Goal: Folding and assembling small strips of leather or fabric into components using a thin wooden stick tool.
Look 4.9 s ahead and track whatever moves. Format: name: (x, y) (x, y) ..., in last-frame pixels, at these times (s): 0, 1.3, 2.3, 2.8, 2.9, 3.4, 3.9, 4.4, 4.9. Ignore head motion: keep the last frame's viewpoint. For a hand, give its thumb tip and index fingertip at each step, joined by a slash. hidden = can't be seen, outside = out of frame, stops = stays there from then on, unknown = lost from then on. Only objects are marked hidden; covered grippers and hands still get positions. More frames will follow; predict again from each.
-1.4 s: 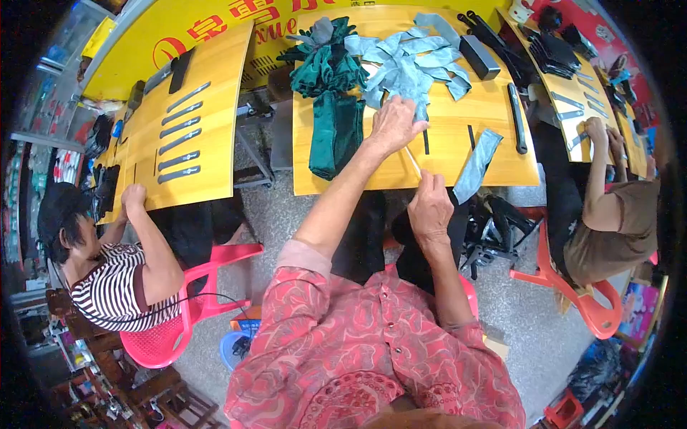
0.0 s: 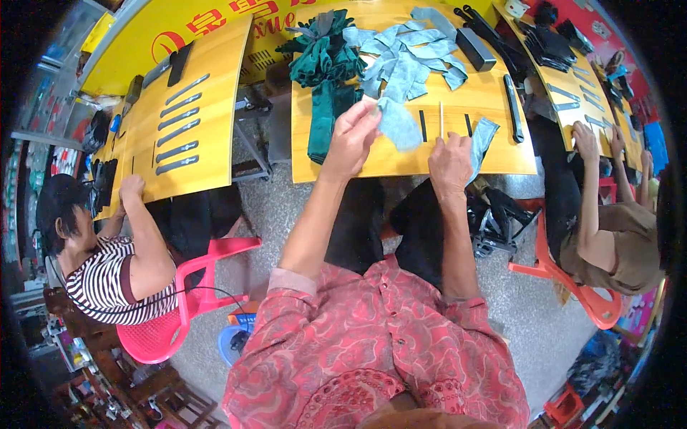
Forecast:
light blue and green fabric sleeve: (396, 122) (380, 207) (401, 207) (401, 195) (402, 194) (402, 183) (404, 190) (396, 194) (396, 197)
left hand: (377, 112)/(385, 110) (353, 153)/(376, 163) (401, 203)/(400, 206) (397, 203)/(389, 203) (397, 202)/(388, 202) (396, 198)/(391, 196) (388, 193)/(394, 187) (393, 194)/(392, 187) (393, 198)/(393, 190)
right hand: (443, 137)/(449, 137) (386, 227)/(394, 215) (404, 210)/(416, 198) (410, 201)/(415, 195) (411, 200)/(416, 195) (406, 200)/(412, 196) (396, 205)/(402, 200) (409, 193)/(409, 188) (404, 197)/(404, 200)

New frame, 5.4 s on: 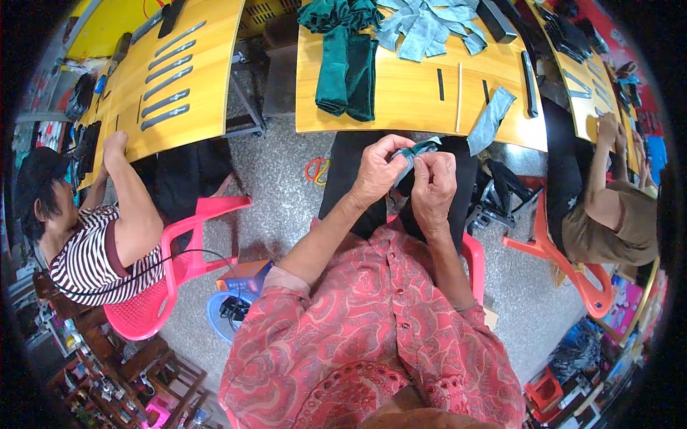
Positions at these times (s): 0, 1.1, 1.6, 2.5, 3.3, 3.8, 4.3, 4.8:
light blue and green fabric sleeve: (411, 153) (404, 156) (414, 166) (408, 163) (408, 155) (408, 158) (406, 161) (409, 167)
left hand: (405, 157)/(410, 149) (399, 152)/(400, 145) (412, 170)/(415, 161) (405, 158)/(411, 151) (412, 155)/(408, 150) (406, 157)/(404, 149) (406, 157)/(409, 151) (410, 164)/(412, 158)

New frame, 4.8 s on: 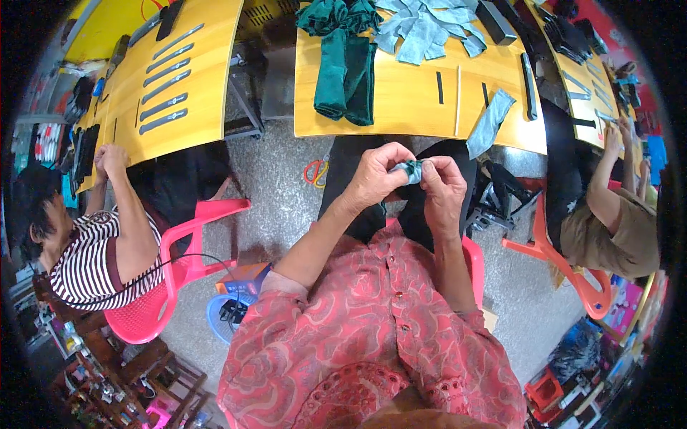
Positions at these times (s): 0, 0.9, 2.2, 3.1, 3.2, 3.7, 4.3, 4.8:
light blue and green fabric sleeve: (409, 172) (406, 160) (422, 190) (418, 175) (413, 168) (410, 168) (410, 172) (402, 169)
left hand: (409, 168)/(412, 163) (405, 160)/(404, 153) (422, 199)/(422, 202) (417, 181)/(418, 207) (414, 175)/(425, 194) (420, 181)/(416, 205) (417, 181)/(416, 206) (426, 189)/(423, 203)
right hand: (425, 164)/(425, 164) (415, 169)/(410, 172) (422, 152)/(430, 153) (437, 162)/(432, 157) (439, 171)/(435, 163) (429, 176)/(433, 168) (421, 179)/(427, 176) (436, 176)/(429, 172)

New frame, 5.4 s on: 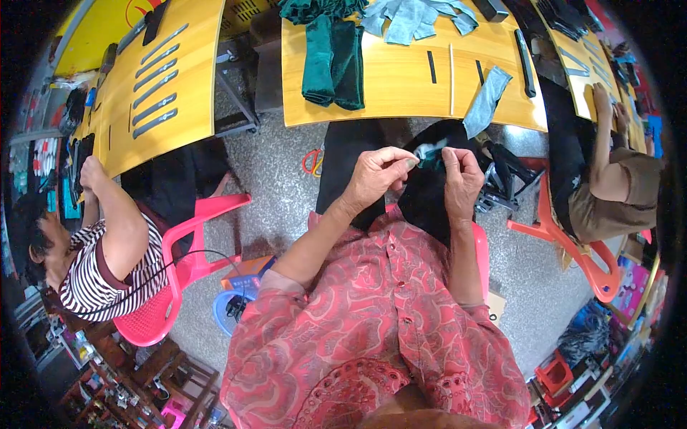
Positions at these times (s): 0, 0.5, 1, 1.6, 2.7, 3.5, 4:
light blue and green fabric sleeve: (428, 154) (422, 147) (407, 137) (411, 142) (413, 146) (399, 138) (401, 140)
left hand: (412, 164)/(415, 163) (405, 156)/(406, 151) (392, 144)/(394, 141) (397, 151)/(402, 147) (395, 153)/(395, 142) (391, 146)/(390, 138) (389, 146)/(390, 140)
right hand: (446, 151)/(445, 155) (425, 157)/(426, 158) (409, 168)/(412, 164) (417, 166)/(420, 159) (407, 167)/(406, 157) (395, 175)/(397, 171) (399, 170)/(400, 168)

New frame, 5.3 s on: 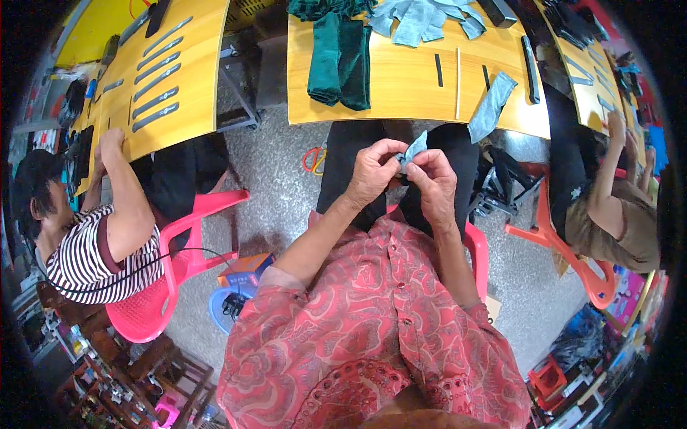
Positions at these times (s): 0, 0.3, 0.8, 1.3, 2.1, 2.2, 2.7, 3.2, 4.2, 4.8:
light blue and green fabric sleeve: (409, 154) (410, 157) (405, 156) (408, 164) (408, 165) (407, 165) (400, 155) (410, 162) (425, 176) (416, 157)
left hand: (399, 159)/(403, 148) (404, 162)/(405, 154) (400, 159)/(399, 149) (403, 162)/(403, 155) (401, 161)/(406, 155) (401, 162)/(407, 157) (397, 156)/(396, 149) (408, 166)/(406, 162) (416, 174)/(419, 187) (400, 150)/(405, 165)
right hand: (410, 165)/(416, 164) (412, 167)/(419, 164) (407, 172)/(416, 170) (416, 162)/(421, 158) (413, 167)/(420, 162) (413, 167)/(420, 162) (407, 164)/(409, 162) (422, 156)/(419, 161) (425, 158)/(421, 166) (429, 163)/(423, 158)

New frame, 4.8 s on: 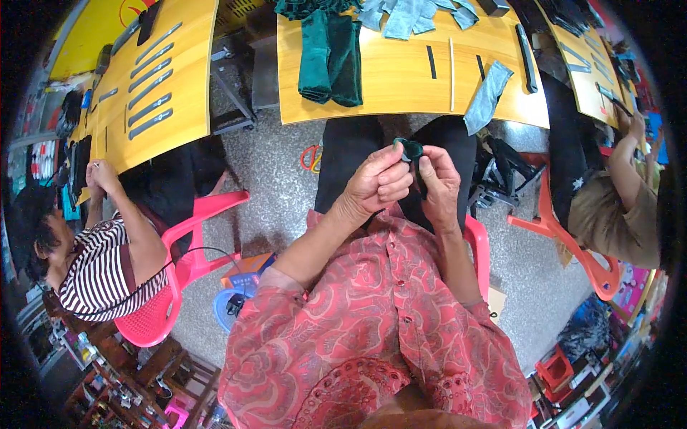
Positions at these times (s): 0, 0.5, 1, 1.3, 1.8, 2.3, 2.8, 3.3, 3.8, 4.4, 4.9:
light blue and green fabric sleeve: (411, 151) (408, 150) (407, 152) (409, 156) (407, 159) (403, 162) (404, 163) (400, 164) (400, 158) (396, 161) (398, 154)
left hand: (394, 145)/(399, 160) (397, 147)/(406, 156) (412, 155)/(413, 173) (415, 160)/(411, 176) (410, 164)/(405, 180) (404, 164)/(400, 180) (404, 167)/(402, 177) (406, 184)/(407, 158) (411, 168)/(404, 157) (406, 169)/(403, 160) (404, 157)/(398, 142)
right hand: (425, 157)/(419, 152) (414, 157)/(416, 148) (417, 166)/(427, 161) (416, 172)/(425, 169) (413, 174)/(421, 170) (414, 173)/(423, 170) (414, 175)/(422, 172) (413, 174)/(418, 168) (417, 161)/(412, 161) (413, 160)/(411, 167) (418, 156)/(414, 155)

